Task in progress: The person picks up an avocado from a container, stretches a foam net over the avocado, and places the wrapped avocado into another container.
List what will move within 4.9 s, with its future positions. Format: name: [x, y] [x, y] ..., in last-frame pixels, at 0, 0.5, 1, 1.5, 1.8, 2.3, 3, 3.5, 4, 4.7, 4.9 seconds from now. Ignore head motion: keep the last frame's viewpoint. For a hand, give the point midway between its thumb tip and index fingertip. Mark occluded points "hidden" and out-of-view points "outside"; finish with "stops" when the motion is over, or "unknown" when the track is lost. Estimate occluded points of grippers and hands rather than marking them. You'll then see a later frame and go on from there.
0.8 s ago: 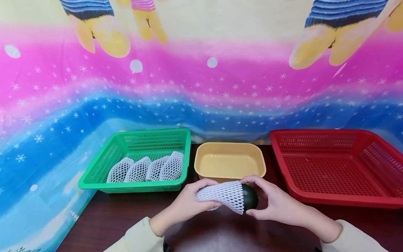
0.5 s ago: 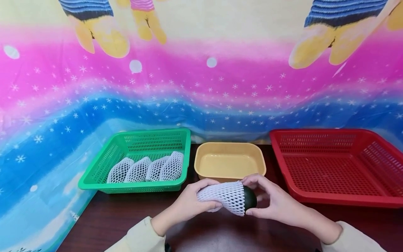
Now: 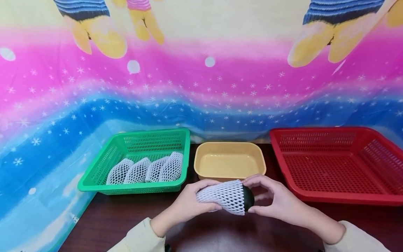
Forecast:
dark green avocado: [243, 198] [237, 199] [232, 198] [231, 196] [230, 198] [226, 200] [222, 201] [216, 191] [188, 172] [149, 159] [138, 156]
white foam net sleeve: [224, 196] [226, 198] [228, 198] [228, 195] [230, 197] [231, 200] [228, 201] [221, 191] [193, 170] [152, 157] [142, 154]
left hand: [225, 196] [227, 198] [228, 198] [226, 196] [228, 197] [230, 200] [227, 203] [221, 190] [194, 171] [151, 158] [141, 156]
right hand: [247, 199] [246, 200] [246, 198] [250, 195] [249, 198] [247, 203] [241, 200] [242, 191] [256, 186] [264, 184] [268, 184]

